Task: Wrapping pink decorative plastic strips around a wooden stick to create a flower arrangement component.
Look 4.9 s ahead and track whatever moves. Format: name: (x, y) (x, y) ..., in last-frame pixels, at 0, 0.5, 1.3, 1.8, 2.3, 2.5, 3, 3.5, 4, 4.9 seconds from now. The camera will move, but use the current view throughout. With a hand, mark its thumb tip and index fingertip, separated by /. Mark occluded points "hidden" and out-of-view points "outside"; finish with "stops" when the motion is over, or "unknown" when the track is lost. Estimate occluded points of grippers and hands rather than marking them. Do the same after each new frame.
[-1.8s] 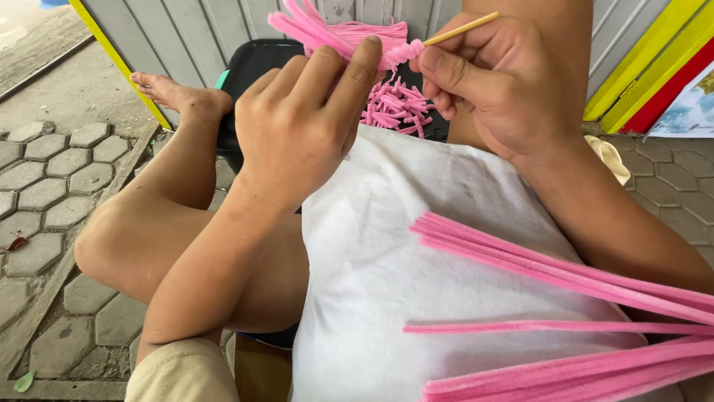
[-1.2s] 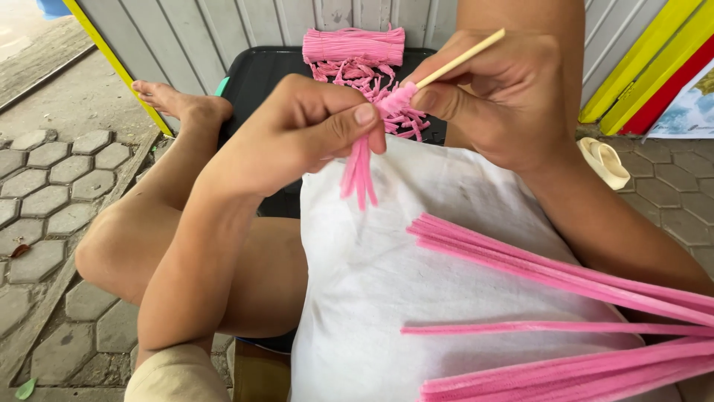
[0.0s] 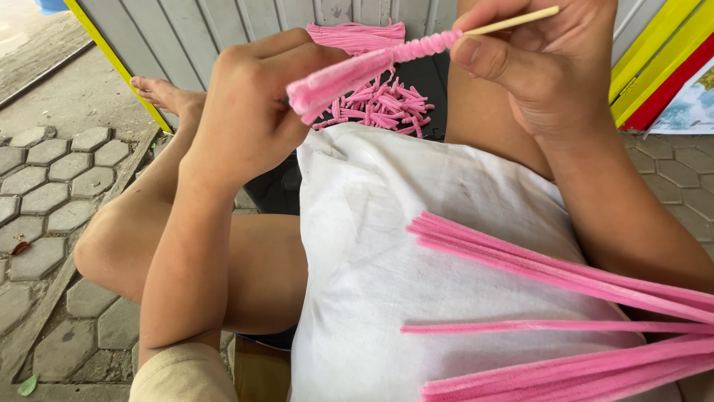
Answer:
thin wooden stick: (489, 29) (452, 70) (444, 39) (401, 48) (408, 42) (413, 41) (413, 35) hidden hidden (344, 55)
coiled pink pipe cleaner bunch: (370, 66) (363, 77) (390, 74) (399, 62) (396, 63) (395, 62) (398, 66) (401, 86) (461, 51) (351, 84)
left hand: (322, 95)/(350, 69) (348, 86)/(362, 62) (372, 64)/(372, 56) (374, 70)/(376, 62) (372, 78)/(370, 73) (374, 84)/(375, 74) (371, 84)/(375, 74) (386, 83)/(387, 69) (211, 4)/outside (334, 68)/(331, 71)
right hand: (453, 60)/(472, 23) (427, 72)/(430, 62) (443, 45)/(480, 25) (395, 91)/(392, 83) (394, 83)/(395, 81) (396, 82)/(396, 67) (391, 90)/(404, 63) (392, 81)/(390, 64) (473, 26)/(500, 22) (419, 106)/(415, 78)

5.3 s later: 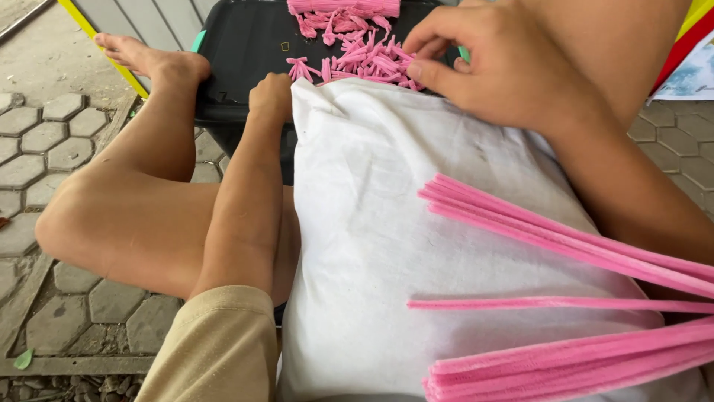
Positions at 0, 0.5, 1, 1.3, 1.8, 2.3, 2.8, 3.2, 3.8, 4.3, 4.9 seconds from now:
bunch of pink pipe cleaners: hidden (558, 238) (521, 132) (518, 119) (489, 125) (495, 118) (355, 30) (335, 15) outside outside outside
left hand: (290, 99)/(286, 95) (302, 102)/(296, 105) outside outside/(394, 1) outside/(405, 30) outside/(403, 8) outside outside (420, 5)/(412, 26) outside outside/(421, 1)
right hand: (418, 68)/(412, 50) (514, 225)/(511, 223) (481, 42)/(469, 52) outside (455, 19)/(446, 22) (443, 3)/(444, 8) (401, 73)/(409, 79) (409, 59)/(413, 77) (421, 24)/(423, 49) (427, 31)/(438, 12) (433, 5)/(437, 6)

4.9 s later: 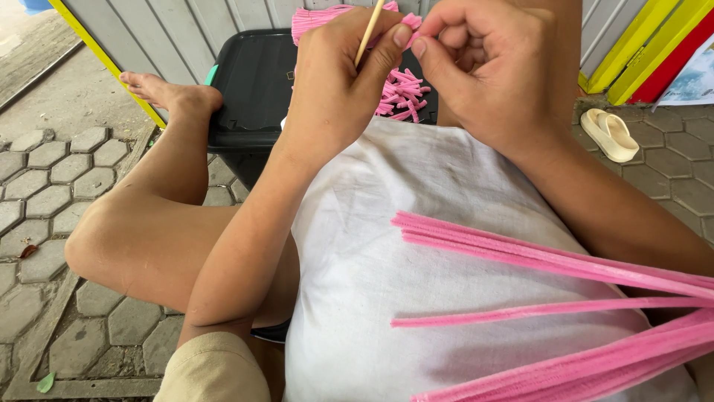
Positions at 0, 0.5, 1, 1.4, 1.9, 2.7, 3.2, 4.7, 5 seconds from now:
thin wooden stick: (368, 33) (366, 38) (360, 40) (376, 42) (367, 42) (384, 47) (510, 58) (361, 54) (352, 37)
bunch of pink pipe cleaners: (409, 27) (413, 42) (408, 38) (416, 45) (414, 38) (409, 59) (270, 84) (387, 71) (366, 56)
left hand: (403, 34)/(406, 40) (408, 52)/(410, 70) (398, 46)/(410, 61) (410, 52)/(417, 70) (405, 49)/(420, 63) (411, 71)/(408, 93) (368, 76)/(376, 71) (461, 111)/(468, 85) (444, 117)/(460, 90)
right hand: (418, 42)/(421, 42) (408, 50)/(407, 39) (408, 48)/(421, 43) (423, 56)/(431, 62) (417, 50)/(426, 37) (415, 60)/(417, 53) (576, 9)/(538, 5) (384, 94)/(380, 83) (414, 99)/(423, 102)

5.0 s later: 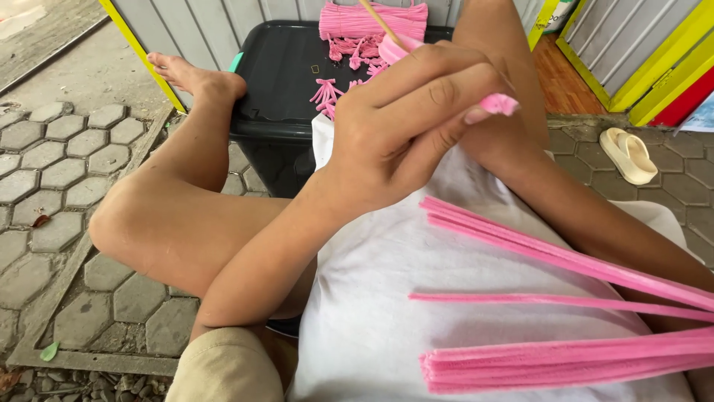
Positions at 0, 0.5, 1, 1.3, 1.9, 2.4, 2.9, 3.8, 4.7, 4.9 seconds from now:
thin wooden stick: (386, 28) (401, 33) (400, 61) (410, 85) (424, 71) (438, 89) (476, 43) (446, 141) (443, 180) (479, 202)
bunch of pink pipe cleaners: (402, 49) (428, 66) (429, 85) (334, 31) (366, 49) (375, 79) (431, 81) (418, 114) (394, 115) (390, 129)
left hand: (482, 119)/(505, 92) (487, 134)/(504, 112) (468, 138)/(484, 129) outside/(295, 7) outside (363, 8)/(389, 12) (434, 63)/(446, 65) (421, 108)/(405, 141) (415, 129)/(402, 137) (419, 148)/(415, 171)
right hand: (445, 98)/(453, 101) (422, 84)/(410, 73) (429, 103)/(417, 102) (427, 96)/(420, 103) (414, 101)/(409, 95) (427, 110)/(432, 116) (445, 70)/(460, 78) (427, 111)/(441, 116) (438, 119)/(440, 116) (442, 138)/(439, 150)

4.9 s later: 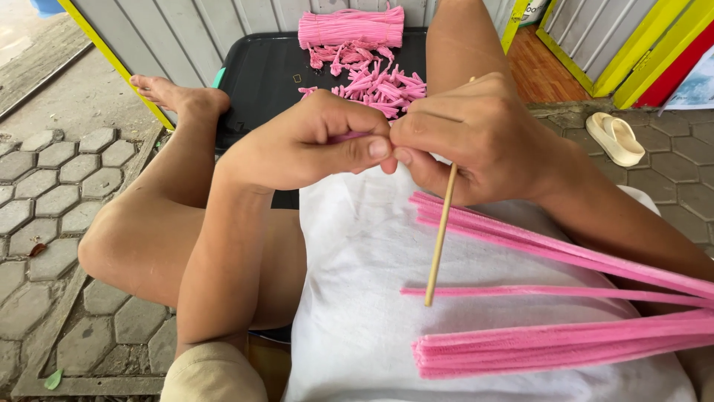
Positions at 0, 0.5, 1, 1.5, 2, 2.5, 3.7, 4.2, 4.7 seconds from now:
thin wooden stick: (448, 199) (382, 60) (374, 77) (359, 66) (404, 34) (419, 52) (428, 94) (477, 81) (515, 71)
bunch of pink pipe cleaners: (357, 135) (344, 56) (320, 40) (400, 90) (358, 45) (373, 56) (406, 102) (388, 130) (359, 68)
single pink pipe cleaner: (558, 290) (558, 290) (558, 290) (558, 290) (558, 290) (558, 290) (558, 290) (491, 238) (488, 85)
left hand: (385, 151)/(386, 173) (351, 39)/(360, 36) (310, 19)/(323, 27) (398, 103)/(412, 85) (338, 38)/(345, 27) (355, 49)/(364, 43) (396, 109)/(396, 105) (417, 154)/(421, 152) (350, 53)/(377, 39)
right hand: (409, 140)/(406, 152) (399, 76)/(405, 82) (393, 94)/(396, 99) (401, 109)/(390, 96) (402, 75)/(393, 76) (409, 76)/(421, 99) (428, 143)/(448, 153) (465, 219)/(470, 220) outside

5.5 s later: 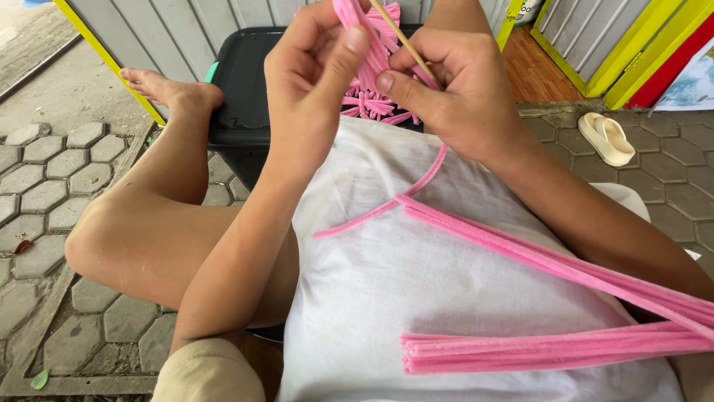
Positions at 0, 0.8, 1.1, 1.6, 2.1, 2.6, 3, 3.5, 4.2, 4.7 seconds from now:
thin wooden stick: (407, 46) (470, 39) (486, 43) (507, 45) (443, 32) (498, 15) (400, 48) (418, 39) (421, 30) (393, 63)
bunch of pink pipe cleaners: (363, 40) (283, 20) (329, 37) (382, 81) (349, 49) (351, 52) (351, 47) (364, 50) (388, 79) (385, 89)
single pink pipe cleaner: (442, 151) (363, 94) (399, 89) (424, 19) (369, 89) (402, 39) (353, 79) (372, 62) (368, 50) (357, 51)
left hand: (355, 39)/(363, 8) (263, 3)/(277, 7) (316, 34)/(334, 25) (373, 75)/(383, 77) (339, 48)/(352, 50) (340, 53)/(354, 56) (338, 46)/(351, 48) (354, 52)/(363, 55) (375, 87)/(395, 78) (389, 71)/(406, 86)
right hand: (384, 83)/(392, 89) (425, 48)/outside (442, 25)/(449, 14) outside (392, 70)/(412, 54) (431, 28)/(453, 24) (379, 91)/(396, 82) (394, 72)/(413, 83) (402, 63)/(419, 75) (409, 65)/(411, 60)

